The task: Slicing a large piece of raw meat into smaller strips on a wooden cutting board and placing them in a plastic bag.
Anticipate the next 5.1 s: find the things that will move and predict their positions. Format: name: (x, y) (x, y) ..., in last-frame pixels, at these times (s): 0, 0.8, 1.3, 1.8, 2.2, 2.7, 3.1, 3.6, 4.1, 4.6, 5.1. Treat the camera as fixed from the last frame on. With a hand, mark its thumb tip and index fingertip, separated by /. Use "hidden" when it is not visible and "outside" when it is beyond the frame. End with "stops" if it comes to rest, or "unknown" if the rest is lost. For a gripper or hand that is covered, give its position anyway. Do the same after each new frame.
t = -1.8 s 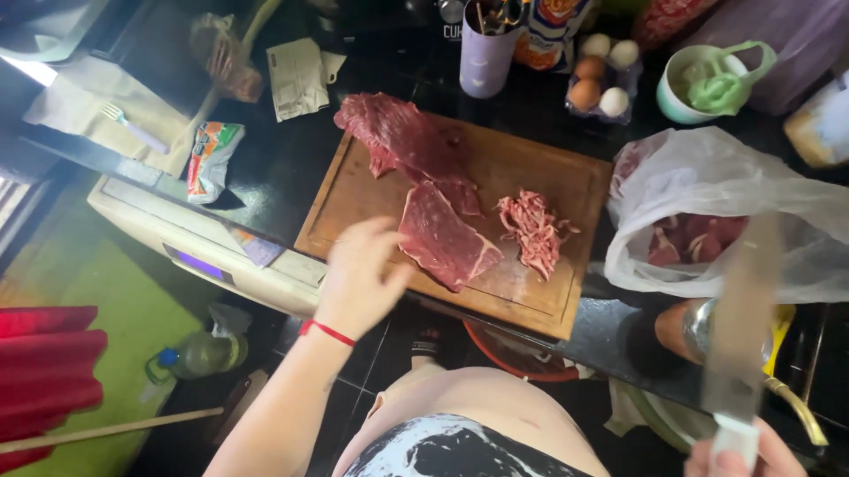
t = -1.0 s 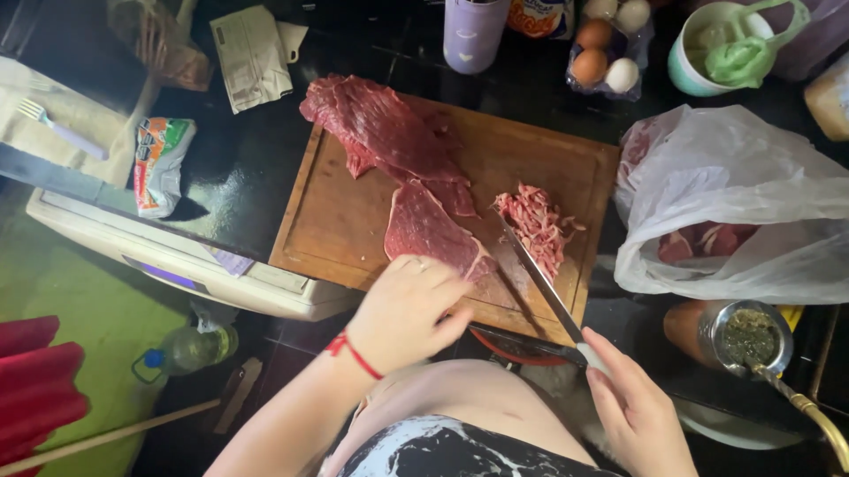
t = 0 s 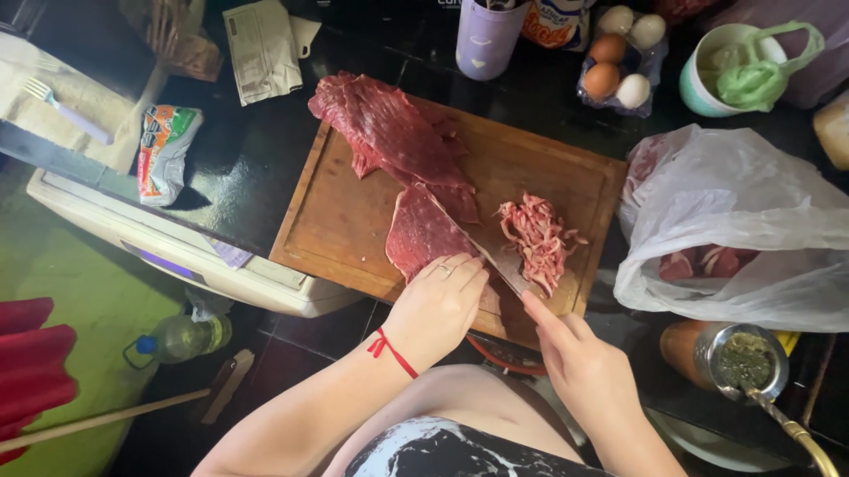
white-handled kitchen knife: (511, 281) (550, 318) (551, 309) (568, 330) (528, 314) (515, 305) (486, 268) (541, 330) (537, 315) (565, 315) (602, 335)
small slice of raw meat: (430, 241) (432, 239) (432, 246) (470, 289) (474, 294) (471, 293) (469, 289) (474, 295) (470, 293) (440, 301) (508, 262)
left hand: (475, 293)/(486, 273) (460, 283)/(474, 266) (459, 292)/(471, 283) (517, 345)/(498, 330) (487, 309)/(486, 277) (485, 310)/(485, 281) (484, 309)/(484, 279) (486, 315)/(486, 277) (486, 345)/(498, 318) (422, 323)/(450, 317) (476, 264)/(509, 279)
right hand: (546, 337)/(532, 298) (585, 377)/(576, 332) (584, 374)/(573, 324) (610, 408)/(600, 359) (568, 379)/(559, 335) (551, 361)/(542, 321) (520, 323)/(503, 286) (578, 388)/(568, 341) (572, 377)/(563, 329) (595, 378)/(587, 328) (628, 417)/(628, 365)

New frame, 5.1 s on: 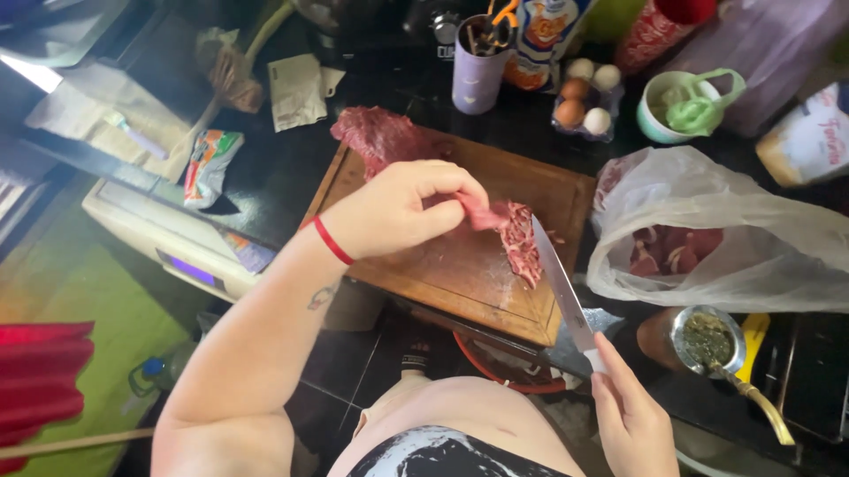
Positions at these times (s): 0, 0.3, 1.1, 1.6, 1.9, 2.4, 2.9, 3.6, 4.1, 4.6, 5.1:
white-handled kitchen knife: (573, 313) (575, 320) (502, 279) (492, 260) (492, 266) (538, 330) (547, 296) (562, 309) (584, 325) (593, 325) (602, 327)
small slice of raw meat: (478, 212) (429, 244) (408, 243) (408, 243) (409, 245) (416, 246) (415, 245) (415, 248) (420, 248) (416, 246) (418, 221)
left hand: (451, 209)/(477, 222) (380, 236)/(397, 246) (462, 267)/(472, 254) (462, 269)/(473, 255) (461, 270)/(471, 256) (466, 283)/(473, 262) (448, 267)/(464, 253) (452, 261)/(456, 244) (441, 263)/(451, 246) (445, 258)/(457, 252) (413, 213)/(422, 204)
right hand: (599, 385)/(597, 339) (600, 392)/(600, 349) (532, 338)/(525, 297) (521, 317)/(511, 280) (524, 316)/(513, 280) (580, 396)/(570, 347) (577, 351)/(572, 317) (587, 367)/(585, 329) (609, 383)/(612, 344) (618, 386)/(623, 347) (621, 390)/(630, 351)

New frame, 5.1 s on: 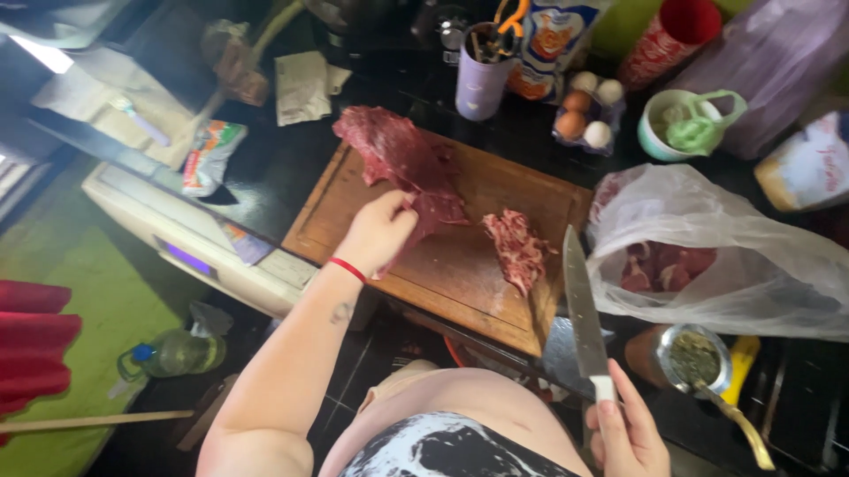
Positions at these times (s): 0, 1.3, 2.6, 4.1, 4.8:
white-handled kitchen knife: (590, 339) (526, 331) (507, 318) (485, 313) (491, 307)
small slice of raw meat: (414, 223) (459, 274) (441, 271) (433, 265) (435, 267)
left hand: (409, 214)/(419, 206) (470, 297)/(467, 277) (438, 278)/(441, 262) (449, 290)/(459, 285) (436, 315)/(455, 292)
right hand: (605, 404)/(616, 365) (542, 399)/(546, 355) (535, 370)/(530, 328) (505, 377)/(505, 333) (516, 364)/(516, 321)

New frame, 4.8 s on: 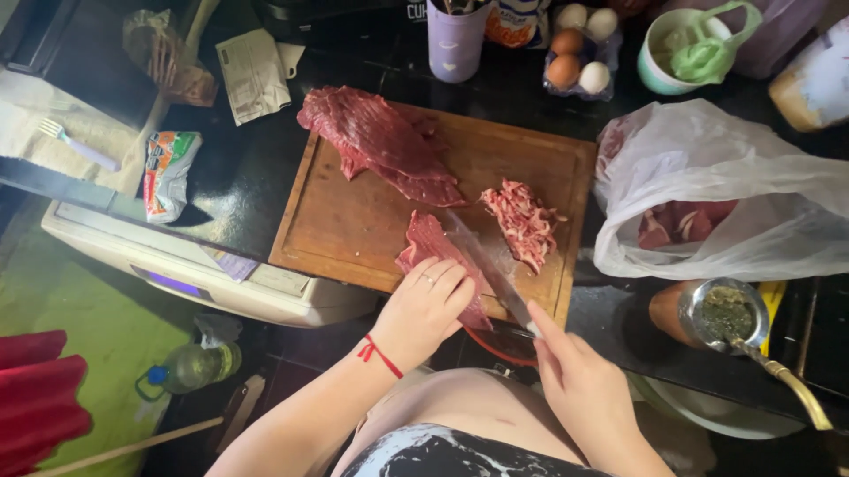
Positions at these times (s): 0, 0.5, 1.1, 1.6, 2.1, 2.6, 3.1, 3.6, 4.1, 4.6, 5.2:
white-handled kitchen knife: (507, 294) (516, 302) (550, 287) (598, 303) (597, 307) (545, 304) (541, 301) (548, 304) (554, 308) (562, 317) (562, 309)
small slice of raw meat: (440, 262) (443, 260) (440, 257) (473, 234) (470, 263) (428, 258) (427, 259) (431, 263) (433, 270) (421, 260) (444, 264)
left hand: (450, 312)/(467, 287) (454, 303)/(467, 290) (432, 287)/(450, 269) (433, 215)/(465, 226) (426, 246)/(447, 243) (433, 262)/(449, 256) (437, 259)/(442, 223) (439, 244)/(458, 240) (417, 249)/(430, 242) (404, 233)/(422, 238) (482, 319)/(482, 300)
right hand: (542, 350)/(536, 306) (561, 364)/(550, 321) (580, 350)/(574, 303) (623, 367)/(624, 323) (623, 371)/(624, 329) (583, 370)/(578, 327) (575, 364)/(570, 321) (582, 371)/(577, 328) (590, 381)/(588, 338) (595, 388)/(593, 343) (594, 380)/(590, 336)

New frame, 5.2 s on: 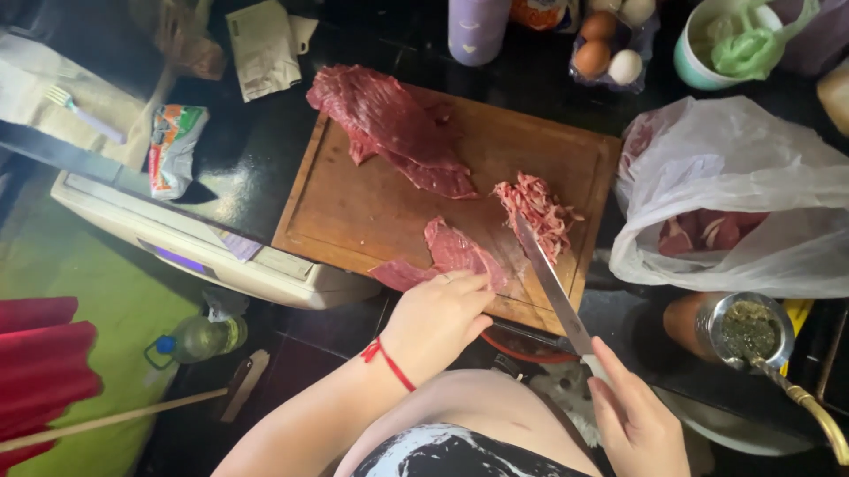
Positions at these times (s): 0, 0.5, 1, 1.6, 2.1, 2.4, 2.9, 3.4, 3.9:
white-handled kitchen knife: (568, 315) (539, 302) (532, 301) (533, 303) (529, 298) (527, 294) (528, 294) (525, 291) (518, 287)
small slice of raw meat: (448, 261) (443, 255) (438, 252) (437, 248) (435, 248) stops
left hand: (484, 321)/(485, 301) (483, 287)/(487, 269) (475, 284)/(483, 270) (479, 277)/(480, 263) stops
right hand: (596, 391)/(596, 346) (585, 358)/(571, 323) (599, 347)/(564, 317) (615, 358)/(563, 321) (606, 354)/(559, 317) (601, 353)/(552, 313) (615, 356)/(555, 313) (612, 350)/(549, 308) (584, 345)/(535, 302)

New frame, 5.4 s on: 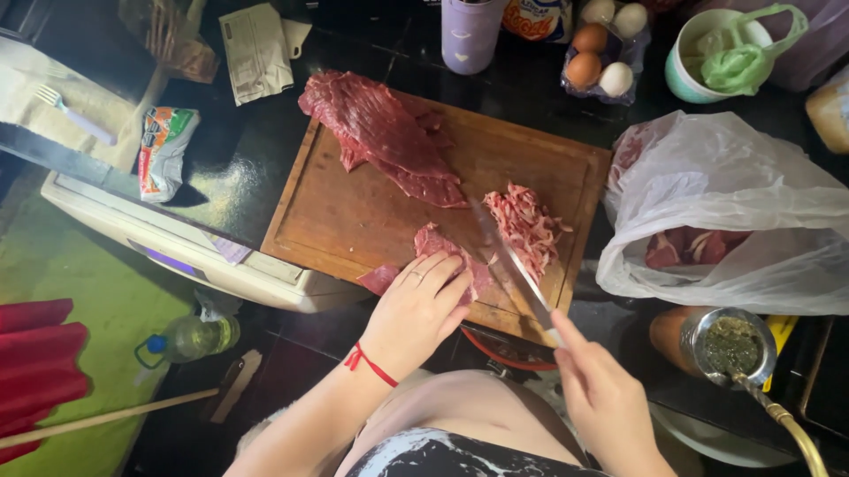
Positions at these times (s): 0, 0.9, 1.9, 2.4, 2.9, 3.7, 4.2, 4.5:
white-handled kitchen knife: (528, 289) (537, 314) (509, 305) (495, 302) (466, 271) (584, 328) (591, 357) hidden
small slice of raw meat: (430, 262) (433, 267) (427, 291) (424, 286) (424, 285) (436, 282) (361, 81) (364, 116)
left hand: (467, 302)/(469, 274) (439, 299)/(447, 305) (421, 328)/(441, 311) (426, 321)/(445, 302) (425, 322)/(447, 300) (408, 297)/(415, 303) (344, 97)/(369, 95) (347, 191)/(362, 179)
right hand: (562, 360)/(558, 317) (573, 379)/(568, 333) (554, 372)/(539, 332) (541, 359)/(521, 324) (512, 331)/(492, 299) (606, 386)/(611, 346) (605, 427)/(616, 382) unknown

